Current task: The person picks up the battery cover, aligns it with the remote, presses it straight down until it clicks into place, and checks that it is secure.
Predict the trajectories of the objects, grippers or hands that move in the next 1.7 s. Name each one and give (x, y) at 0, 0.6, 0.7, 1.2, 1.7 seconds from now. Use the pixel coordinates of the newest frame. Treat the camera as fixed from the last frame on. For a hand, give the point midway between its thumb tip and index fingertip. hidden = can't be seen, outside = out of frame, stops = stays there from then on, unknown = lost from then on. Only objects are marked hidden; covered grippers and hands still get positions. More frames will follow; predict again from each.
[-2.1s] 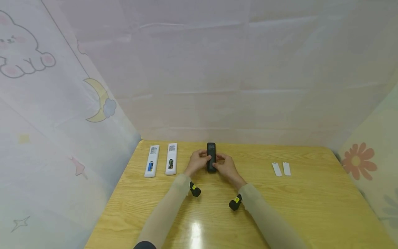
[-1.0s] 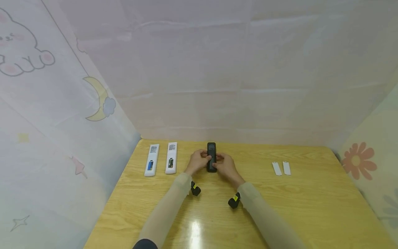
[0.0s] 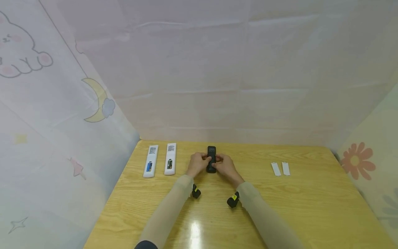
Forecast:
left hand: (214, 157) (213, 158) (214, 158) (210, 155) (200, 149)

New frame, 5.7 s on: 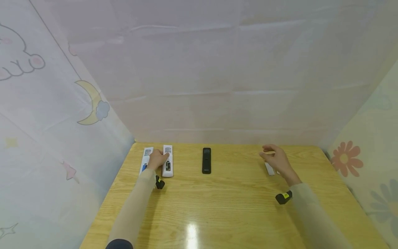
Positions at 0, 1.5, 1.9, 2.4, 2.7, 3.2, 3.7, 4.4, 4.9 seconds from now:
white remote control: (168, 161) (171, 160) (173, 158) (175, 157) (177, 156) (180, 154) (183, 155) stops
white battery cover: (270, 169) (270, 169) (270, 169) (269, 168) (268, 169) (265, 168) (266, 169) (268, 164) (267, 161)
left hand: (168, 157) (172, 156) (176, 153) (176, 150) (178, 149) (182, 148) (184, 148) (186, 148) (189, 149)
right hand: (266, 150) (274, 161) (273, 163) (274, 165) (272, 166) (271, 166) (272, 165) (271, 160) (271, 156)

